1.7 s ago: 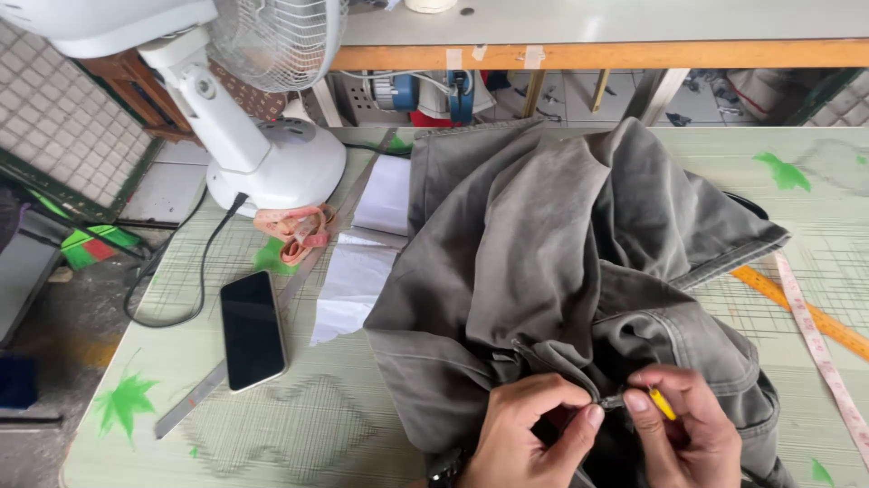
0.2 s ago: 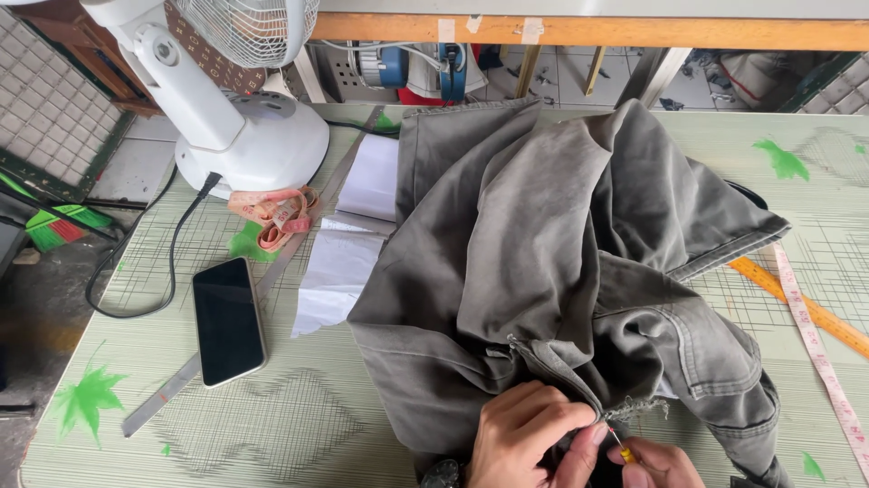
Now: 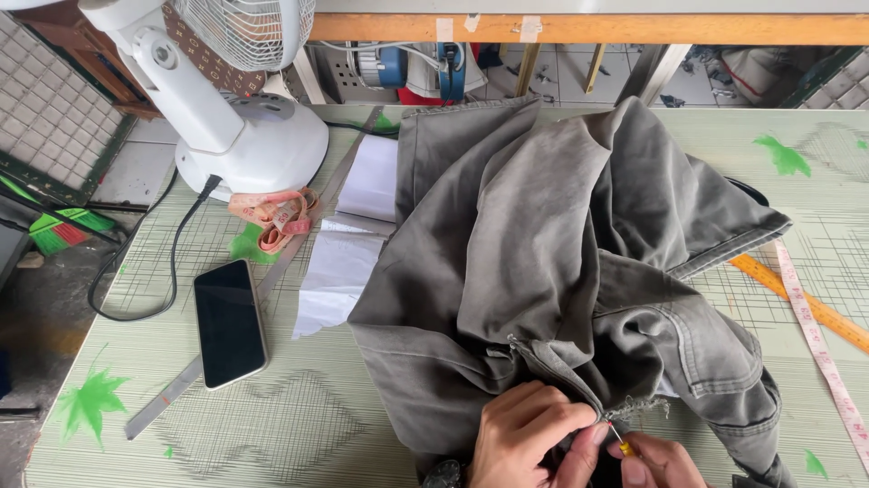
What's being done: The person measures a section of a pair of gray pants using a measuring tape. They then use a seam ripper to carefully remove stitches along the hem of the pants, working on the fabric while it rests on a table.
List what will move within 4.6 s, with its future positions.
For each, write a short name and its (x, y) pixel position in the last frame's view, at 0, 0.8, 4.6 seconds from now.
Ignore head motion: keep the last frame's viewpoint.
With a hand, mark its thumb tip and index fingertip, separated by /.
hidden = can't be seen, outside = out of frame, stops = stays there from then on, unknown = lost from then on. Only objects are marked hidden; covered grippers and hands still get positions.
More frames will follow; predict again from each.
gray cargo pants: (568, 291) (568, 292) (506, 267)
left hand: (602, 418)/(593, 425) (602, 422)/(595, 429) (553, 446)/(554, 437)
right hand: (626, 464)/(613, 451) (629, 450)/(607, 437) (578, 334)/(573, 323)

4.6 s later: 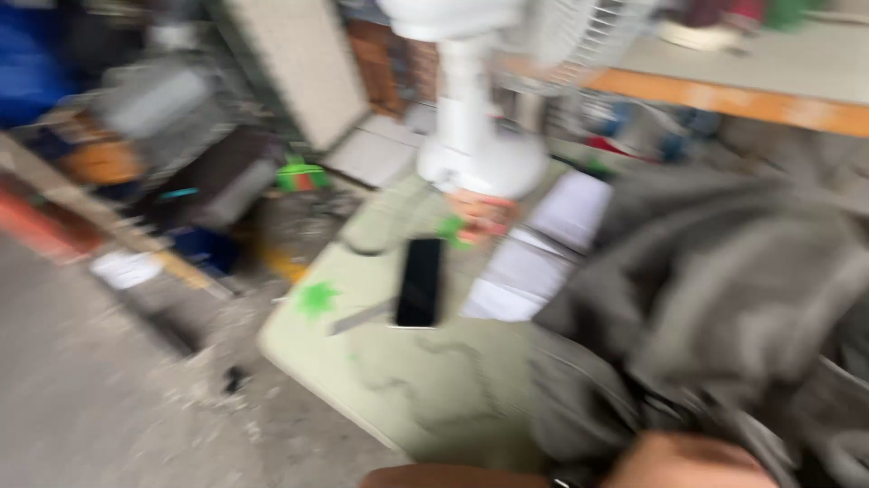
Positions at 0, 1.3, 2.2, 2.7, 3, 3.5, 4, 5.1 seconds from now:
gray cargo pants: (726, 325) (823, 384) (820, 386) (807, 390) (807, 393) (800, 395) (817, 401) (849, 401)
right hand: (749, 444)/(745, 430) outside outside outside outside outside outside outside

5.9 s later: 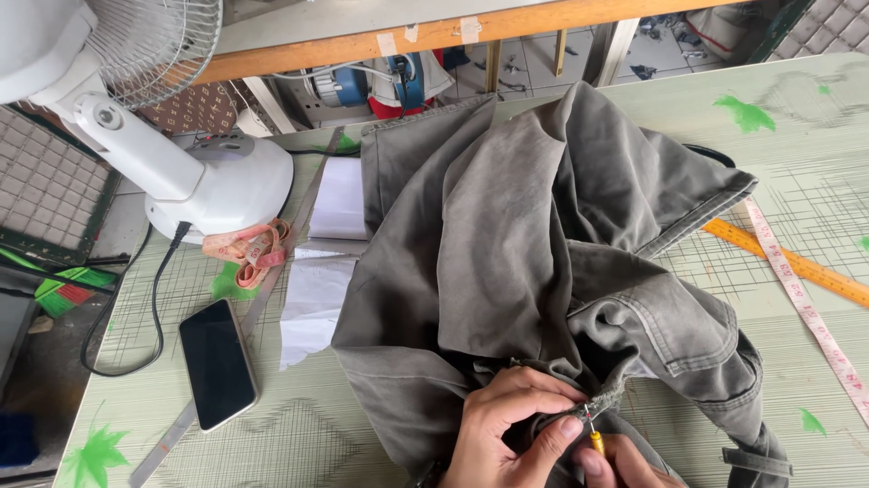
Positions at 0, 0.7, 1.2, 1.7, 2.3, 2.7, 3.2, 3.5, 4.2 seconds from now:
yellow seam ripper: (596, 441) (602, 430) (663, 416) (690, 407) (671, 433) (613, 456) (613, 455) (610, 450) (649, 442)
left hand: (579, 417)/(582, 413) (583, 424)/(591, 418) (587, 430)/(581, 421) (586, 428)/(578, 433) (578, 422)/(578, 424) (575, 426)/(572, 427) (574, 425)/(572, 427) (574, 429)/(575, 431) (584, 432)/(575, 437)
right hand: (590, 450)/(584, 453) (600, 436)/(580, 461) (677, 416)/(619, 428) (620, 406)/(662, 433) (633, 425)/(638, 456) (610, 459)/(591, 463) (613, 455)/(593, 453) (611, 449)/(588, 450) (634, 447)/(613, 458)

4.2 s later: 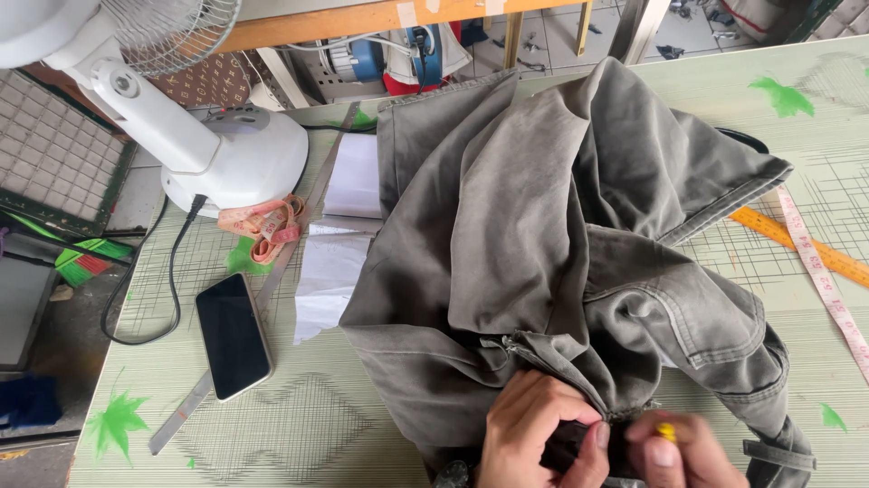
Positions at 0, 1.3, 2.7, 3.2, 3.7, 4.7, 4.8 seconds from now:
yellow seam ripper: (665, 431) (639, 441) (626, 430) (668, 414) (664, 403) (623, 448) (623, 449)
left hand: (603, 418)/(592, 423) (594, 419)/(588, 416) (619, 442)/(604, 446) (610, 419)/(589, 425) (602, 425)/(588, 437) (610, 438)/(596, 439) (609, 436)/(597, 438)
right hand: (649, 435)/(626, 445) (653, 448)/(626, 444) (635, 441)/(609, 457) (615, 401)/(641, 438) (620, 398)/(639, 410) (635, 449)/(613, 463) (634, 450)/(615, 464)

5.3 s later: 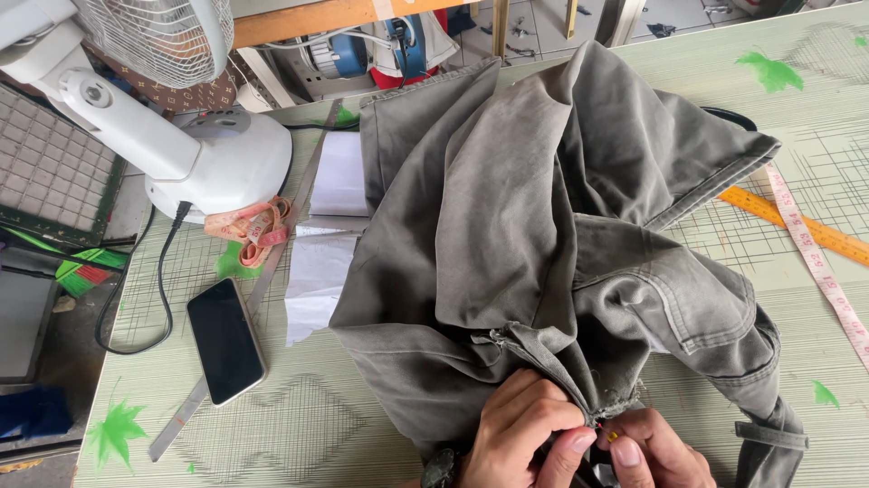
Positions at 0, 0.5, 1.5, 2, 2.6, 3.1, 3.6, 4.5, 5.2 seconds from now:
gray cargo pants: (549, 260) (548, 260) (549, 263) (556, 277) (573, 310) (569, 297) (567, 307) (615, 394) (636, 418)
yellow seam ripper: (611, 435) (607, 434) (619, 427) (619, 411) (620, 434) (610, 442) outside hidden outside
left hand: (586, 428)/(582, 432) (582, 429)/(577, 432) (601, 429)/(589, 427) (529, 385)/(507, 349) outside/(606, 406) (606, 467)/(589, 399) (589, 487)/(573, 395) outside outside
right hand: (620, 436)/(603, 453) (609, 436)/(596, 446) (620, 435)/(603, 441) (623, 426)/(603, 418) (632, 452)/(611, 470) (616, 456)/(600, 472) outside outside outside

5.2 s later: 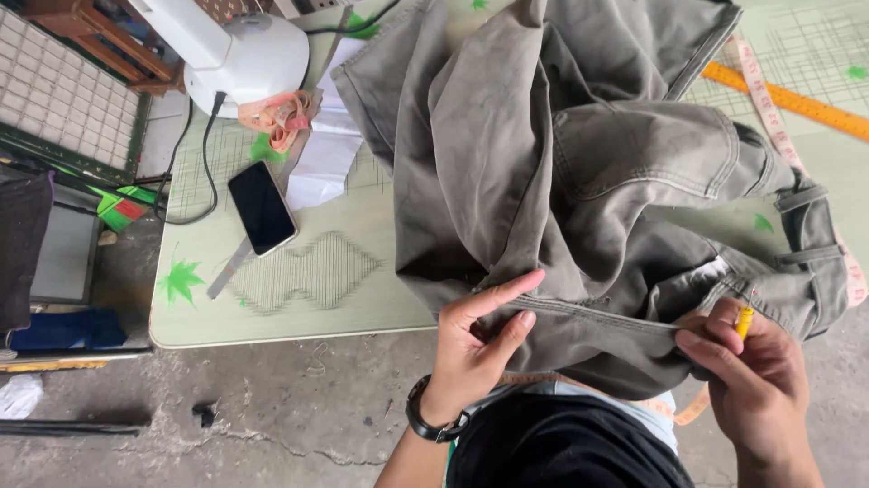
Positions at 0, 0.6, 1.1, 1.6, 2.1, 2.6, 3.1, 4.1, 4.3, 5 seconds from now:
gray cargo pants: (577, 183) (567, 200) (565, 201) (562, 204) (563, 205) (560, 203) (567, 201) (595, 204) (590, 191) (588, 191)
yellow seam ripper: (744, 321) (729, 324) (730, 318) (751, 311) (678, 301) (683, 304) (722, 313) (723, 324) (722, 322) (619, 379)
left hand: (535, 313)/(541, 273) (527, 332)/(520, 291) (529, 336)/(498, 268) (529, 334)/(506, 275) (529, 334)/(508, 280) (521, 315)/(504, 339) (582, 324)/(578, 292) (572, 325)/(566, 316) (556, 318)/(551, 325) (605, 350)/(583, 332)
right hand: (683, 338)/(735, 356) (679, 341)/(724, 363) (685, 342)/(726, 355) (689, 322)/(722, 353) (612, 331)/(654, 341) (624, 329)/(666, 347) (654, 317)/(676, 339) (655, 319)/(711, 354) (656, 322)/(699, 320) (614, 394)/(595, 393)

